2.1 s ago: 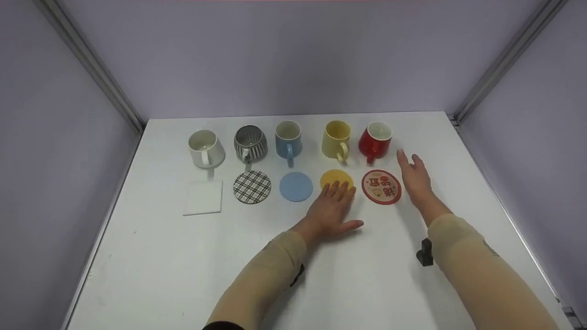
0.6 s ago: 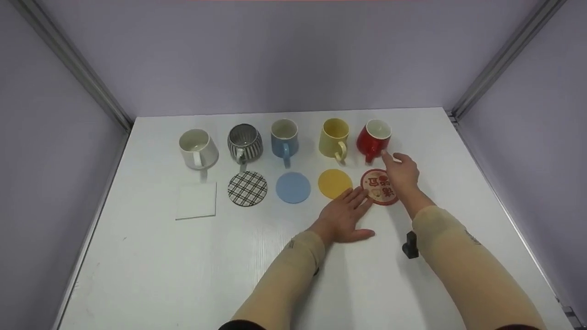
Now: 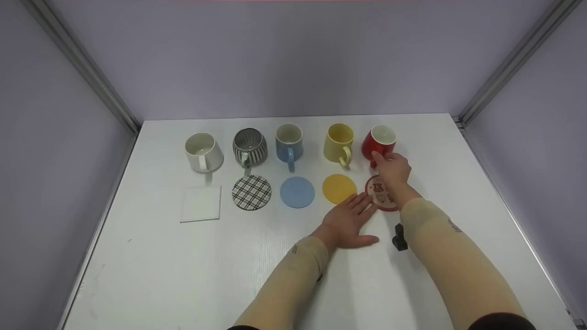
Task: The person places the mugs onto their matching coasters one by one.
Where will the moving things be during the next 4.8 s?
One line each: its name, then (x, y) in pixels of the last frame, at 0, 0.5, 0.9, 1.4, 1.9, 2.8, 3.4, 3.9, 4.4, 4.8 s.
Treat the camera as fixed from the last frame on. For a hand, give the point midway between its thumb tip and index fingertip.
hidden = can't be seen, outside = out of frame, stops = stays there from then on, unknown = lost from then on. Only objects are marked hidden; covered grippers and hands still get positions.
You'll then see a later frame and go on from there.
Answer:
right hand: (379, 154) (376, 152) (377, 153) (379, 153) (389, 155) (395, 155) (395, 154) (394, 154) stops

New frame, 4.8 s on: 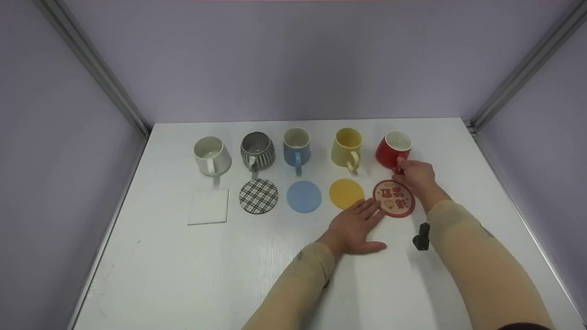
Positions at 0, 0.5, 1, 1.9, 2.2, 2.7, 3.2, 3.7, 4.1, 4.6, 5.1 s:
red mug: (393, 149) (394, 147) (394, 146) (400, 147) (404, 149) (406, 152) (408, 157) (409, 165) (410, 171) (413, 175) (409, 180)
right hand: (399, 162) (398, 159) (399, 159) (404, 161) (406, 164) (409, 167) (411, 172) (412, 179) (413, 184) (415, 190) (412, 194)

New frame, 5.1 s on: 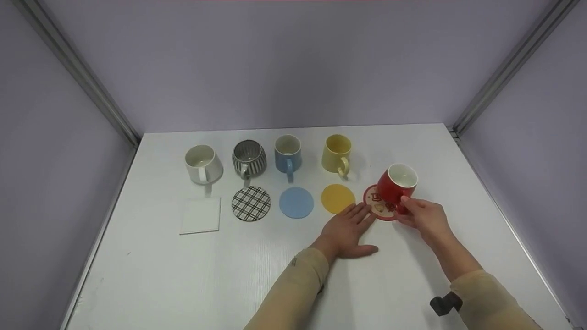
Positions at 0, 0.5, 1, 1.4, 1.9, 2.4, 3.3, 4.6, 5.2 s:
red mug: (397, 184) (395, 187) (392, 189) (392, 191) (391, 191) stops
right hand: (401, 198) (399, 201) (397, 204) (396, 205) (395, 207) stops

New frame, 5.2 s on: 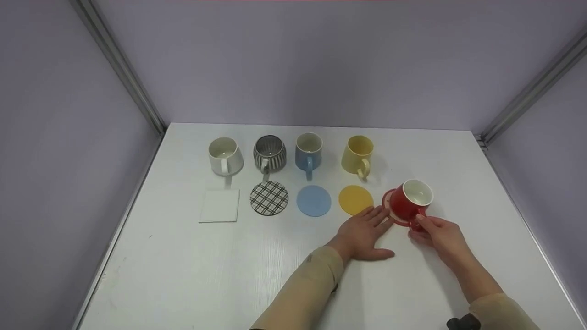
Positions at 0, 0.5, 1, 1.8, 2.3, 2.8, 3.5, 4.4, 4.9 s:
left hand: (394, 235) (395, 236) (393, 233) (357, 228) (352, 229) stops
right hand: (414, 217) (414, 217) (419, 216) (445, 187) (419, 168) (390, 157) (380, 161) (364, 168) (362, 168)

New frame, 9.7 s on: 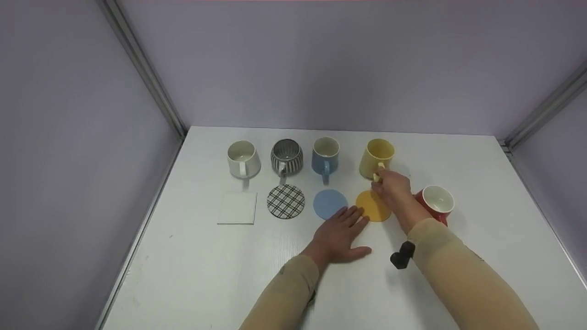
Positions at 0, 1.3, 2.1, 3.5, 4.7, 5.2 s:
yellow mug: (377, 159) (378, 159) (383, 166) (387, 184) (387, 189) (385, 191)
right hand: (376, 171) (379, 175) (385, 183) (388, 201) (389, 203) (387, 207)

